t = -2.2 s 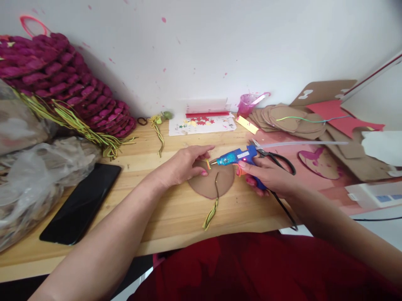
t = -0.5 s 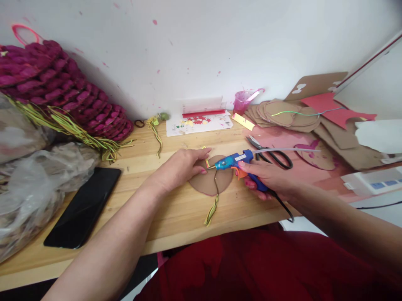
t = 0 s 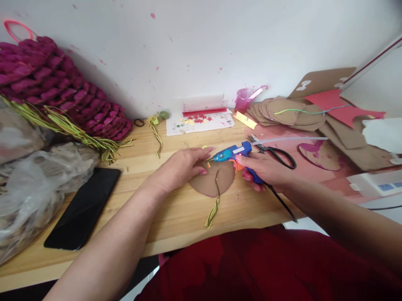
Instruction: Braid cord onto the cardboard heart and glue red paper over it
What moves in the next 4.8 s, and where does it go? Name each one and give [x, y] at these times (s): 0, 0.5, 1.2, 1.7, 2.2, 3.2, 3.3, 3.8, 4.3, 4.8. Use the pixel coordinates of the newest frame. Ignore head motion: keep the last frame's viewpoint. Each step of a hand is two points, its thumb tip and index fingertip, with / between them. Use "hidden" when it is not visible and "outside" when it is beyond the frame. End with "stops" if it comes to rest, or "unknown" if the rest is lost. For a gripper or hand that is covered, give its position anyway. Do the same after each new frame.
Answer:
blue hot glue gun: [237, 151] [238, 157] [241, 159] [239, 155] [242, 159] [237, 153] [238, 154] [241, 160] [243, 157] [241, 154]
right hand: [235, 156]/[240, 166] [236, 163]/[241, 171] [239, 162]/[243, 172] [238, 157]/[246, 172] [241, 162]/[245, 172] [234, 159]/[237, 168] [235, 159]/[239, 168] [239, 166]/[243, 175] [240, 162]/[245, 172] [238, 158]/[243, 168]

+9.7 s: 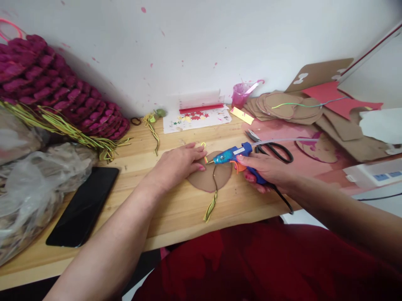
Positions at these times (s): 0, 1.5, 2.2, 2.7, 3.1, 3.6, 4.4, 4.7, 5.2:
blue hot glue gun: [237, 153] [259, 164] [260, 163] [262, 164] [258, 165] [257, 168] [251, 177] [248, 178] [247, 179]
green cord with yellow-green tassel: [213, 200] [214, 200] [190, 191] [185, 193] [180, 197] [195, 164] [206, 180] stops
left hand: [204, 166]/[208, 155] [202, 199]/[210, 197] [188, 193]/[196, 189] [179, 191]/[188, 186] [182, 195]/[183, 196] [201, 161]/[203, 161] [206, 190]/[207, 180] [206, 190]/[208, 182] [206, 191]/[206, 186]
right hand: [236, 156]/[244, 168] [256, 170]/[260, 183] [259, 169]/[262, 182] [258, 169]/[262, 180] [255, 173]/[259, 181] [254, 176]/[262, 188] [250, 190]/[261, 199] [247, 190]/[267, 202] [245, 190]/[266, 202]

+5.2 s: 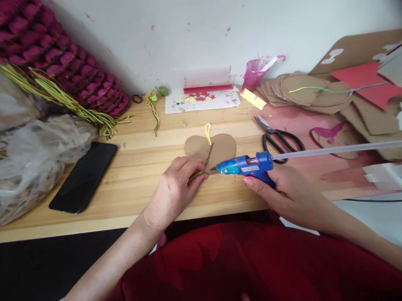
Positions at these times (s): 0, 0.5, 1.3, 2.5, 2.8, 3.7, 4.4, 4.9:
green cord with yellow-green tassel: [204, 166] [204, 166] [206, 167] [206, 184] stops
left hand: [204, 175]/[204, 170] [204, 174]/[205, 172] [202, 175]/[205, 175] [211, 178]/[216, 154] [213, 181]/[218, 153] [214, 183]/[217, 150] stops

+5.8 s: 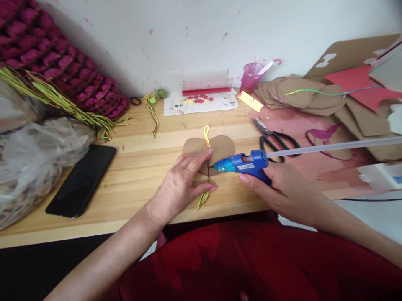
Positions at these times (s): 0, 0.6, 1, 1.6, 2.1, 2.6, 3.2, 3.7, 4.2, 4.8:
blue hot glue gun: [246, 163] [244, 162] [243, 159] [241, 157] [245, 161] [245, 149] [246, 149] [247, 150] [247, 155] [249, 158]
left hand: [215, 187]/[217, 152] [215, 186]/[215, 151] [214, 186]/[214, 150] [215, 187]/[214, 150] [215, 186]/[214, 150] [214, 186]/[214, 150] [214, 186]/[214, 150] [214, 186]/[214, 149] [211, 179]/[214, 145] [211, 182]/[212, 145]
right hand: [242, 176]/[263, 190] [240, 174]/[258, 185] [239, 171]/[253, 182] [238, 168]/[253, 178] [242, 172]/[253, 191] [241, 157]/[247, 169] [240, 159]/[248, 170] [242, 159]/[252, 173] [242, 164]/[254, 179] [243, 166]/[252, 181]

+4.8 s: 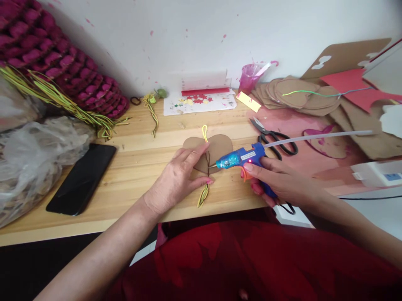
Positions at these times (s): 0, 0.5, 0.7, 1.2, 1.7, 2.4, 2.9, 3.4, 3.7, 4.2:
blue hot glue gun: [246, 156] [244, 157] [246, 156] [246, 159] [248, 155] [247, 154] [244, 158] [244, 151] [244, 144] [242, 145]
right hand: [241, 164]/[250, 179] [240, 166]/[251, 179] [241, 165]/[250, 177] [242, 168]/[251, 180] [243, 163]/[253, 178] [243, 163]/[253, 177] [239, 165]/[249, 178] [240, 160]/[248, 173] [240, 152]/[247, 164] [237, 155]/[249, 169]

